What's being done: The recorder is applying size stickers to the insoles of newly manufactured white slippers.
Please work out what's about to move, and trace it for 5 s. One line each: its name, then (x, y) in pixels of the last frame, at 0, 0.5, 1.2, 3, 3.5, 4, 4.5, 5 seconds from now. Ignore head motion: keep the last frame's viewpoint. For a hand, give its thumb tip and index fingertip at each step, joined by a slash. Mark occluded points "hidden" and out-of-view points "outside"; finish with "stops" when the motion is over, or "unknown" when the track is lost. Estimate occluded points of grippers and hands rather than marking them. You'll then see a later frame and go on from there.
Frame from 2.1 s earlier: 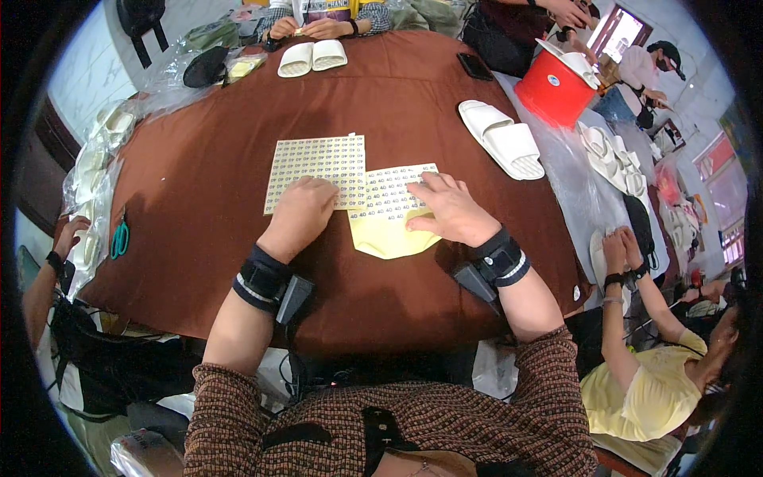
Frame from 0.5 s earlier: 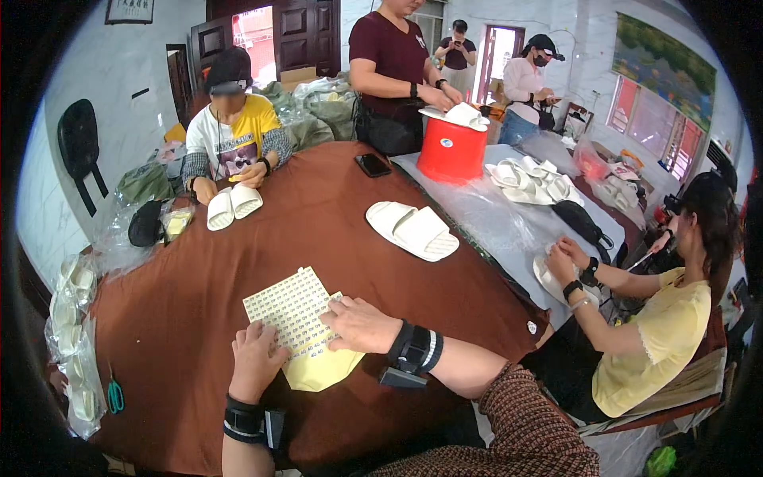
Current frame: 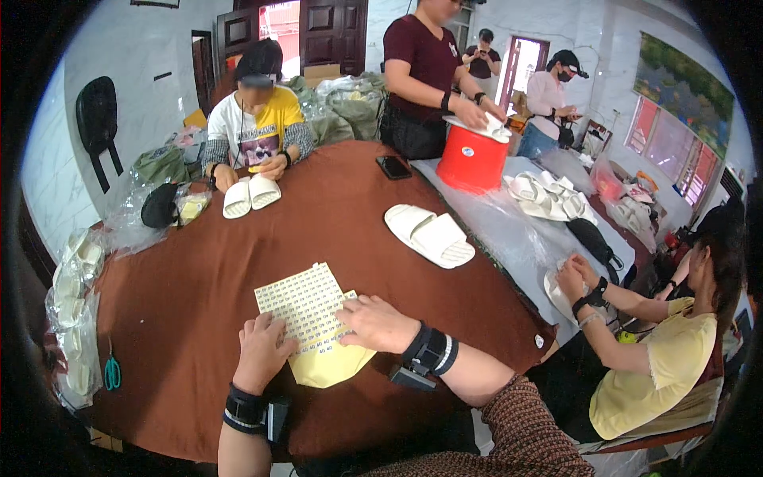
white slipper: hidden hidden hidden (162, 299) (196, 323) (221, 314) (216, 291) (306, 368)
white slipper: hidden hidden hidden (174, 272) (212, 301) (248, 285) (273, 248) (387, 339)
left hand: (292, 339)/(283, 326) (288, 331)/(281, 320) (296, 323)/(288, 313) (165, 320)/(158, 309) (297, 311)/(285, 280) (356, 300)/(339, 259) (201, 360)/(188, 309) (265, 384)/(266, 341)

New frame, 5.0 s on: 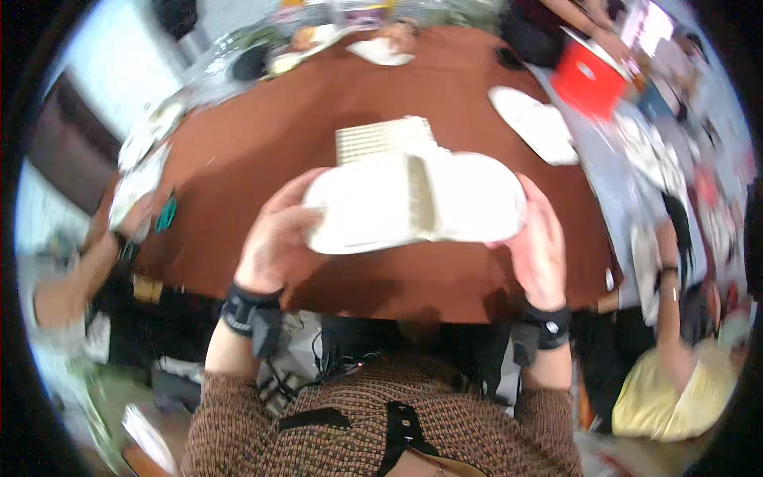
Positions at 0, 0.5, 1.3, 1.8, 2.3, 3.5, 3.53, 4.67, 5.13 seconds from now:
white slipper: (370, 205) (391, 177) (407, 142) (394, 171) (385, 177) (394, 177) (392, 179) (381, 172) (363, 168)
white slipper: (467, 198) (465, 183) (466, 146) (458, 169) (454, 176) (460, 175) (458, 176) (402, 172) (407, 165)
black thermos bottle: (218, 443) (218, 443) (218, 443) (218, 443) (218, 443) (237, 436) (233, 433) hidden hidden
left hand: (318, 212)/(335, 172) (329, 209)/(335, 182) (235, 263)/(214, 239) (226, 283)/(213, 262) (162, 329)/(150, 325) (216, 436)/(209, 443) (213, 433)/(205, 439) unknown
right hand: (524, 203)/(514, 180) (504, 164)/(490, 147) (486, 134)/(475, 132) (478, 154)/(473, 144) (475, 160)/(468, 148) (476, 160)/(467, 149) (475, 161)/(467, 150) (417, 162)/(420, 152) (421, 162)/(429, 153)

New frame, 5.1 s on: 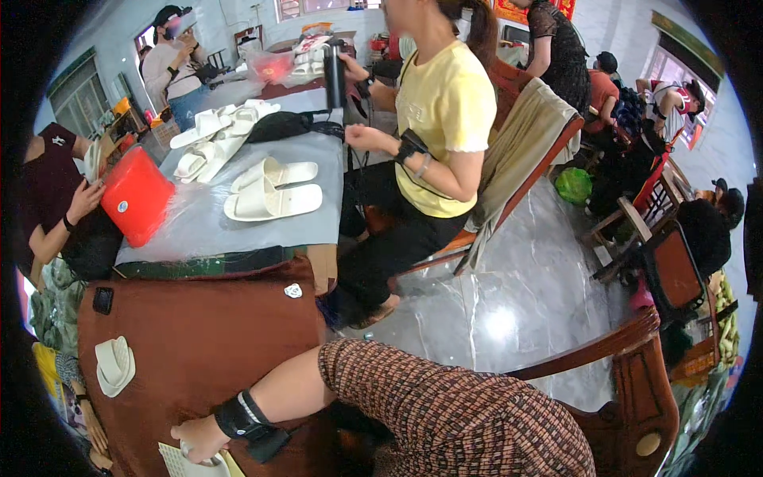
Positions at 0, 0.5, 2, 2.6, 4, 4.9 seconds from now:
white slipper: (203, 465) outside (133, 456) (169, 417) (168, 397) (161, 406)
left hand: (251, 448)/(221, 433) outside outside outside outside outside
right hand: (197, 455)/(189, 440) (188, 468)/(193, 458) (186, 467)/(177, 461) (165, 382)/(158, 376) (178, 374)/(168, 358) (175, 475)/(162, 457)

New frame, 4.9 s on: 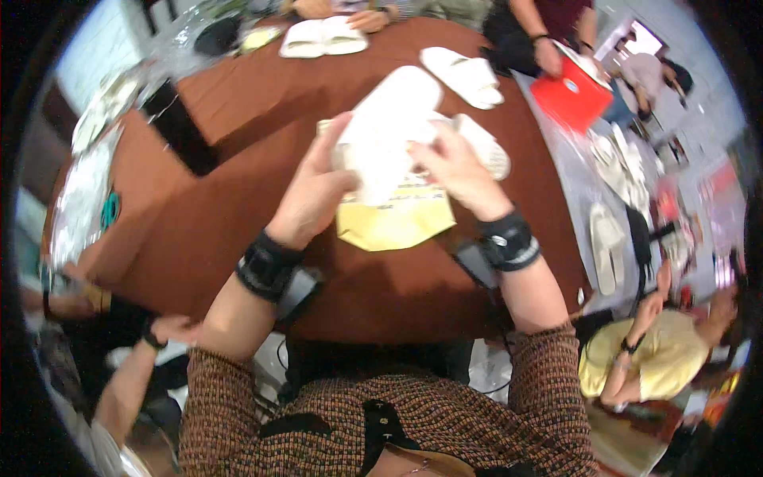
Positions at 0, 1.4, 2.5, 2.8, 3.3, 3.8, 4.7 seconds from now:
white slipper: (387, 129) (370, 184) (379, 175) (376, 167) (375, 167) (341, 142) (301, 129)
left hand: (357, 182)/(355, 119) (326, 149)/(325, 134) (345, 144)/(349, 137) (345, 146)/(348, 139) (340, 147)/(343, 141) (303, 122)/(308, 112) (283, 120)/(286, 113)
right hand: (407, 146)/(413, 129) (501, 210)/(498, 196) (526, 243)/(525, 245) (524, 240)/(523, 242) (523, 238)/(521, 240) (518, 251)/(518, 245) (535, 268)/(526, 253)

